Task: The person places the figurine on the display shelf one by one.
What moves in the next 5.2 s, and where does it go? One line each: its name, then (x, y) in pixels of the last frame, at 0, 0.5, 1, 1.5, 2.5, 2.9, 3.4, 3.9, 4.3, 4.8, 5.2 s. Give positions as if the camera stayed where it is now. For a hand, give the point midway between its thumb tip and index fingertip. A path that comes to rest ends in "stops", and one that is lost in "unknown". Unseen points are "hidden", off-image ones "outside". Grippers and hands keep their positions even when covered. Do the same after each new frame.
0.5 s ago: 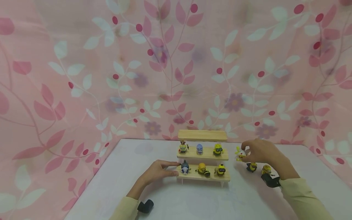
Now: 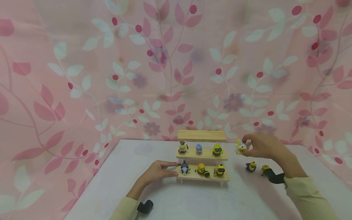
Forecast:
white and yellow big-eared figurine: (241, 148) (238, 140) (227, 132) (213, 126) (192, 123) (187, 125) (183, 128) stops
right hand: (242, 151) (239, 143) (227, 135) (212, 129) (191, 126) (187, 128) (183, 130) (183, 129) (183, 129) (186, 126) (195, 124)

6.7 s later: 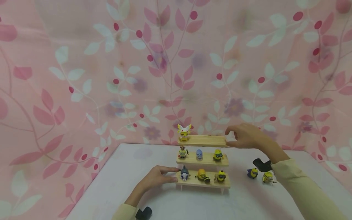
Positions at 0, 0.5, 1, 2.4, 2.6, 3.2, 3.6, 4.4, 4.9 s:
minion figurine with blue cape: (252, 173) (252, 173) (252, 173) (252, 173) (253, 173) (253, 173) (254, 170) (254, 156) (248, 147)
right hand: (226, 141) (236, 149) (245, 159) (255, 174) (255, 175) (255, 175) (256, 173) (256, 158) (252, 148)

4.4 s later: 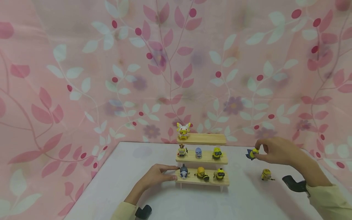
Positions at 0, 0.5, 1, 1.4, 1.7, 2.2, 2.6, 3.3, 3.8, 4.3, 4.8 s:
minion figurine with blue cape: (252, 154) (247, 145) (234, 135) (224, 132) (214, 131) (203, 131) (199, 132) (197, 135) stops
right hand: (255, 156) (251, 146) (237, 138) (226, 134) (216, 131) (205, 131) (200, 132) (198, 135) (197, 134) (198, 134) (204, 134)

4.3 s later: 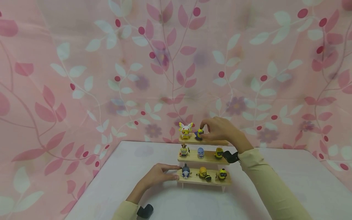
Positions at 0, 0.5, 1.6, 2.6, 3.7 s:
right hand: (200, 134) (207, 134) (224, 140) (242, 151) (258, 168)

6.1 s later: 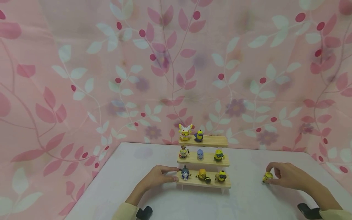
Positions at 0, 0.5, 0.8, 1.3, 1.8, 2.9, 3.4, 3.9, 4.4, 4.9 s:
yellow minion figurine in tan outfit: (268, 177) (267, 171) (266, 166) (263, 158) (257, 151) (235, 136) (225, 132) (220, 133) (217, 135) (215, 137)
right hand: (267, 180) (267, 174) (266, 168) (264, 160) (258, 154) (235, 137) (225, 133) (220, 134) (217, 136) (214, 137)

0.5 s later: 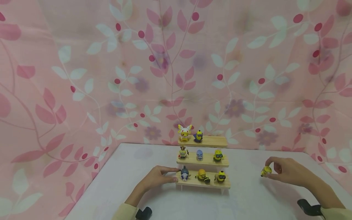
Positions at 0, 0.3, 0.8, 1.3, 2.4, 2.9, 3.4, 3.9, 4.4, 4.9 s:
yellow minion figurine in tan outfit: (266, 171) (265, 166) (262, 158) (256, 151) (234, 136) (224, 132) (220, 133) (216, 136) (215, 137) (214, 137)
right hand: (266, 174) (265, 168) (263, 160) (257, 154) (234, 138) (224, 134) (219, 134) (217, 136) (213, 137) (214, 137)

